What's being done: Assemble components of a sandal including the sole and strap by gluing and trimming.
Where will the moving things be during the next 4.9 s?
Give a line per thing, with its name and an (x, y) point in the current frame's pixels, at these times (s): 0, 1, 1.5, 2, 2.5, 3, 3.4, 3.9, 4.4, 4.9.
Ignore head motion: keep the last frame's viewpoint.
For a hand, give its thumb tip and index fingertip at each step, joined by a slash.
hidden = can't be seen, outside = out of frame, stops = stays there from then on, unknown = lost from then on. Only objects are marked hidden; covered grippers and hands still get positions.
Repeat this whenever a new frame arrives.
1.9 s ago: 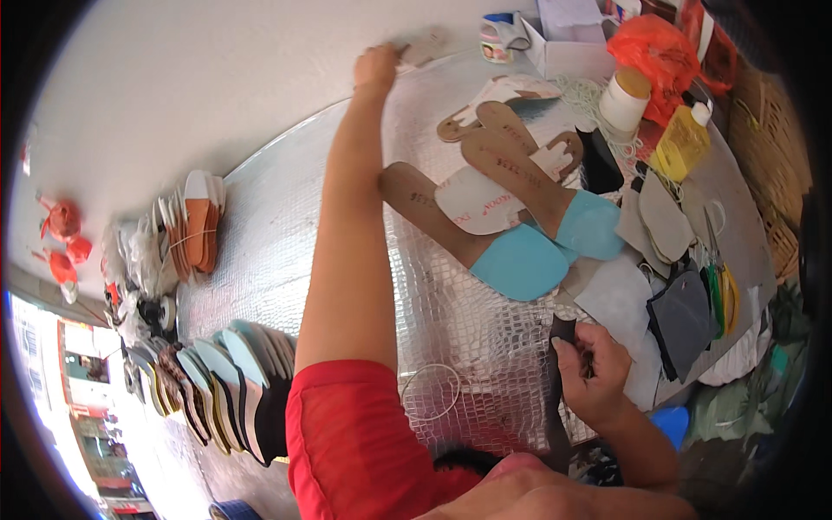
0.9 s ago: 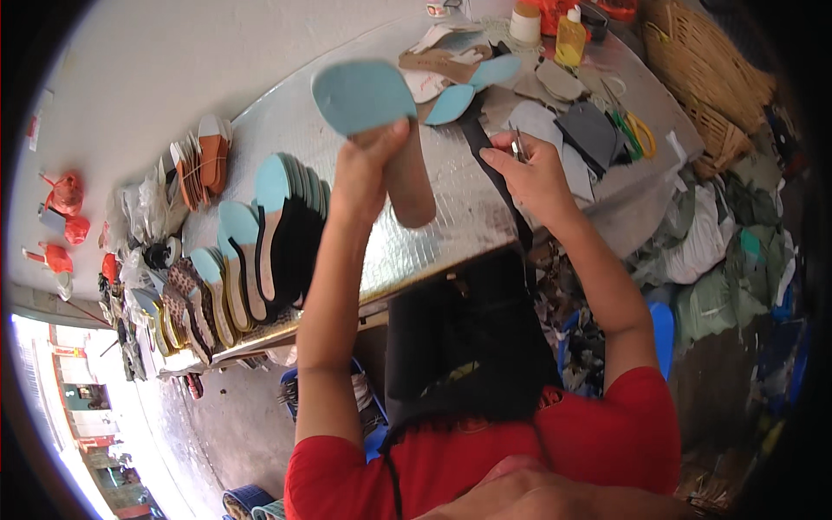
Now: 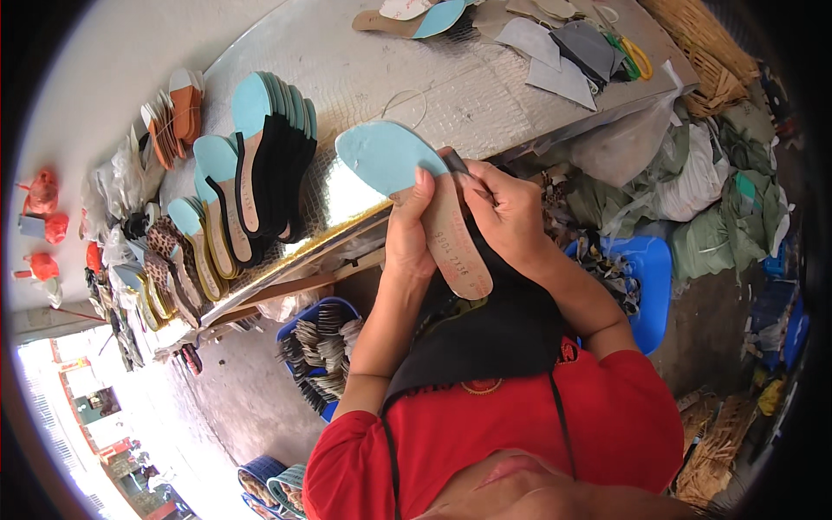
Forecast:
blue-toed tan insole: (424, 201) (405, 183) (421, 194) (425, 178) (358, 167) (361, 182) (422, 240) (437, 233) (444, 228) (419, 230)
black edging strip: (465, 195) (453, 191) (478, 222) (462, 224) (443, 214) (475, 173) (478, 183) (462, 202) (465, 205) (456, 225)
green-handled thread snips: (484, 190) hidden hidden (485, 165) (491, 184) (497, 205) (504, 191) hidden hidden hidden
left hand: (421, 169)/(446, 154) (433, 179)/(452, 177) (459, 198)/(472, 211) (455, 192)/(466, 196) (384, 152)/(400, 158) (406, 173)/(432, 184) (434, 233)/(422, 227) (441, 201)/(445, 199) (439, 185)/(463, 182) (389, 173)/(422, 179)
right hand: (464, 182)/(461, 163) (471, 225)/(474, 225) (454, 166)/(454, 185) (455, 176)/(447, 178) (462, 232)/(459, 222) (473, 185)/(470, 215) (499, 189)/(484, 170) (450, 220)/(455, 196) (455, 215)/(461, 212) (460, 234)/(471, 247)

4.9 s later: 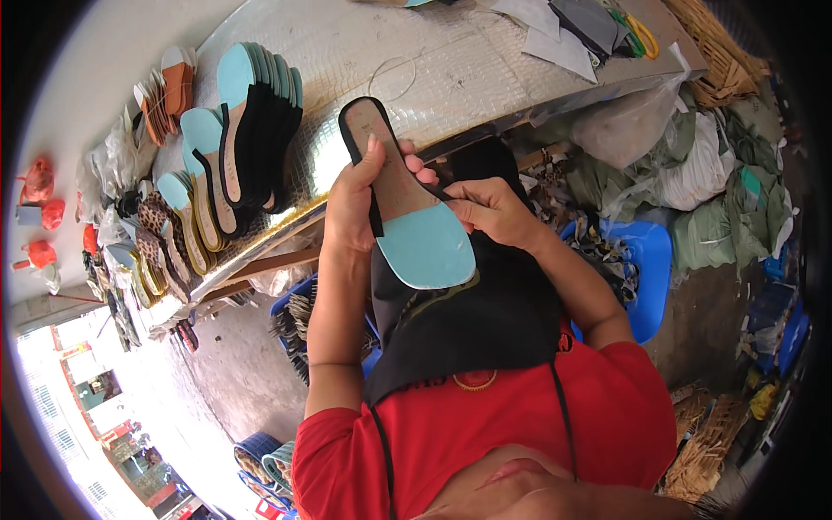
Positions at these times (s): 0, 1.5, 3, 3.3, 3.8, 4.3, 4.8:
blue-toed tan insole: (403, 199) (361, 261) (408, 251) (418, 253) (411, 262) (418, 271) (186, 163)
black edging strip: (442, 195) (389, 225) hidden hidden hidden hidden (473, 195)
green-handled thread snips: hidden (433, 270) hidden hidden hidden hidden (475, 166)
left hand: (372, 139)/(407, 147) (310, 238)/(343, 240) (399, 205)/(371, 165) (398, 183)/(404, 163) (351, 180)/(374, 203) (369, 263)/(376, 235) (209, 175)/(180, 191)
right hand: (447, 205)/(459, 219) (400, 219)/(401, 247) (403, 195)/(409, 207) (395, 171)/(399, 177) (430, 259)/(447, 263) (417, 243)/(425, 245) (460, 176)/(457, 184)

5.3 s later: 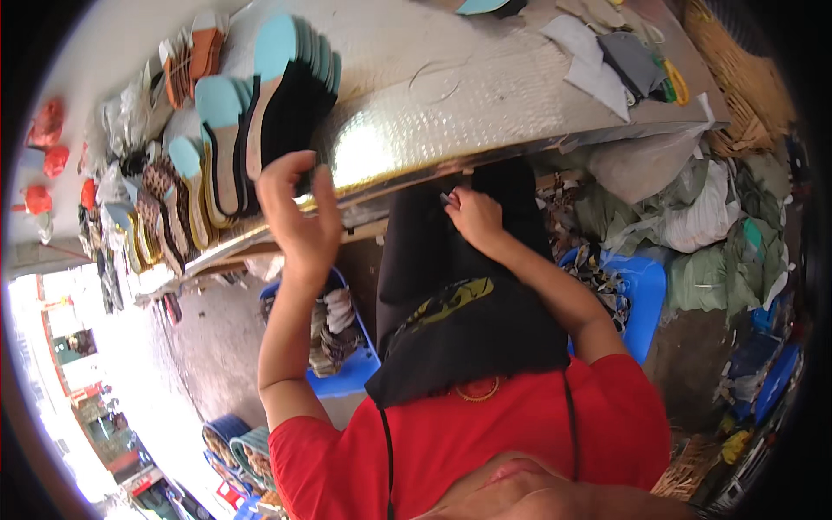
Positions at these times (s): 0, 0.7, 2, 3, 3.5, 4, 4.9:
blue-toed tan insole: hidden outside outside (442, 166) (458, 206) (453, 203) (414, 173)
black edging strip: (449, 205) (544, 174) (545, 105) (578, 172) (503, 193) (492, 190) (473, 227)
green-handled thread snips: (447, 199) (563, 190) hidden hidden (521, 195) (519, 207) hidden
left hand: (315, 167)/(304, 153) outside outside (468, 156)/(475, 148) (472, 177)/(485, 161) (455, 172)/(472, 167) (457, 175)/(464, 181)
right hand: (447, 208)/(454, 202) (550, 178)/(548, 180) outside/(511, 4) (576, 177)/(572, 169) (506, 185)/(507, 174) (498, 199)/(496, 189) (487, 244)/(491, 234)

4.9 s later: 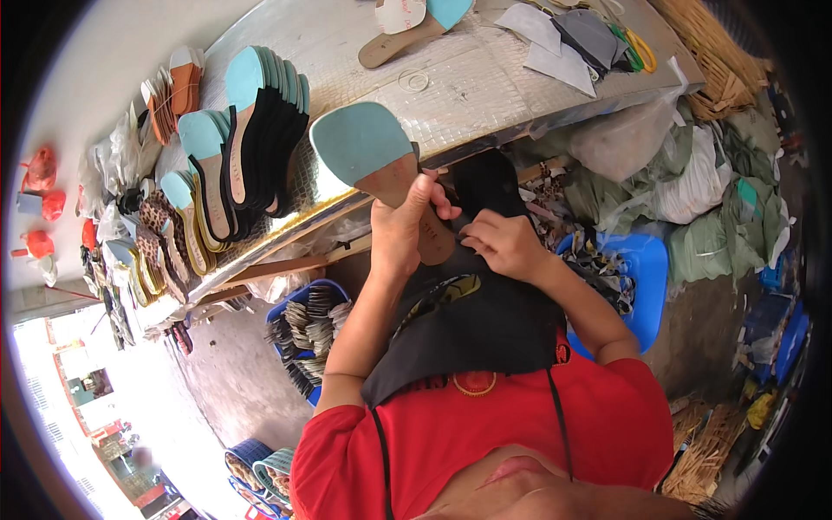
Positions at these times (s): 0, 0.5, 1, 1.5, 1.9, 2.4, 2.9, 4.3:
blue-toed tan insole: (387, 179) (430, 196) (381, 165) (353, 153) (416, 193) (421, 230) (439, 205) (304, 301)
black edging strip: (452, 224) (469, 229) (448, 215) (441, 213) (487, 156) (467, 181) (456, 181) (345, 254)
left hand: (427, 176)/(437, 180) (457, 204)/(466, 213) (403, 156)/(421, 164) (358, 127)/(389, 130) (425, 200)/(402, 176) (427, 208)/(430, 199) (434, 165)/(450, 167) (261, 283)/(286, 281)
right hand: (470, 239)/(473, 229) (451, 181)/(445, 193) (459, 233)/(446, 205) (426, 253)/(428, 238) (492, 167)/(482, 173) (459, 202)/(465, 172) (445, 201)/(453, 202) (387, 248)/(384, 274)

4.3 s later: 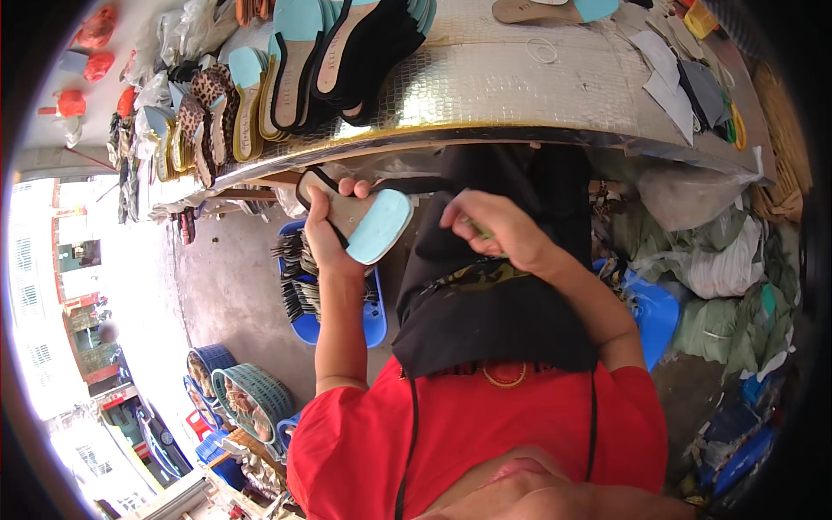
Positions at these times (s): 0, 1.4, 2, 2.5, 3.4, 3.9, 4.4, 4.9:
blue-toed tan insole: (358, 216) (439, 195) (476, 216) (455, 230) (279, 58) (290, 58) stops
black edging strip: (419, 185) (469, 188) hidden hidden (453, 176) (484, 177) (551, 142) (596, 148)
green-handled thread snips: (477, 229) (481, 193) (506, 130) (491, 243) (471, 176) (529, 156) (600, 133) (637, 145)
left hand: (312, 183)/(342, 190) (450, 165)/(446, 175) (477, 141)/(484, 134) (423, 136)/(438, 157) (301, 94)/(264, 97) (446, 157)/(447, 138) (547, 142)/(544, 138) (560, 15)/outside
right hand: (469, 194)/(450, 220) (462, 196)/(470, 201) (490, 132)/(483, 152) (476, 243)/(487, 248) (470, 184)/(476, 177) (502, 153)/(506, 156) (571, 130)/(559, 124) (627, 122)/(620, 121)

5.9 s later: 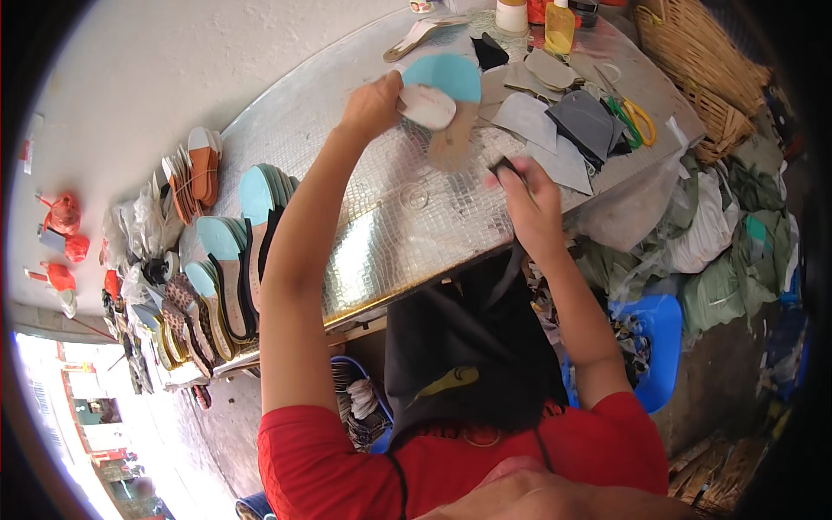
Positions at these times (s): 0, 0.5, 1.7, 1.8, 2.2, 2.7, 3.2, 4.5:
blue-toed tan insole: (413, 81) (350, 58) (416, 306) (416, 306) (410, 304) (393, 298) (412, 309) (343, 303)
blue-toed tan insole: (456, 114) (446, 129) (447, 143) stops
white and leopard-print insole: (424, 104) (386, 91) (406, 130) stops
black edging strip: (512, 240) (438, 180) (448, 271) (447, 272) (447, 284) (440, 287) (466, 327) (443, 290)
green-handled thread snips: hidden hidden (468, 281) (467, 282) (463, 277) (459, 271) (454, 264) (468, 318)
left hand: (400, 107)/(398, 86) (349, 58)/(355, 51) (416, 271)/(437, 249) (414, 271)/(435, 256) (403, 262)/(426, 257) (413, 285)/(437, 276) (449, 301)/(460, 306) (338, 277)/(371, 261)
right hand: (500, 171)/(496, 179) (447, 183)/(449, 176) (452, 272)/(454, 261) (450, 273)/(452, 262) (457, 291)/(452, 294) (457, 313)/(459, 308) (440, 278)/(441, 291) (444, 312)/(442, 324)

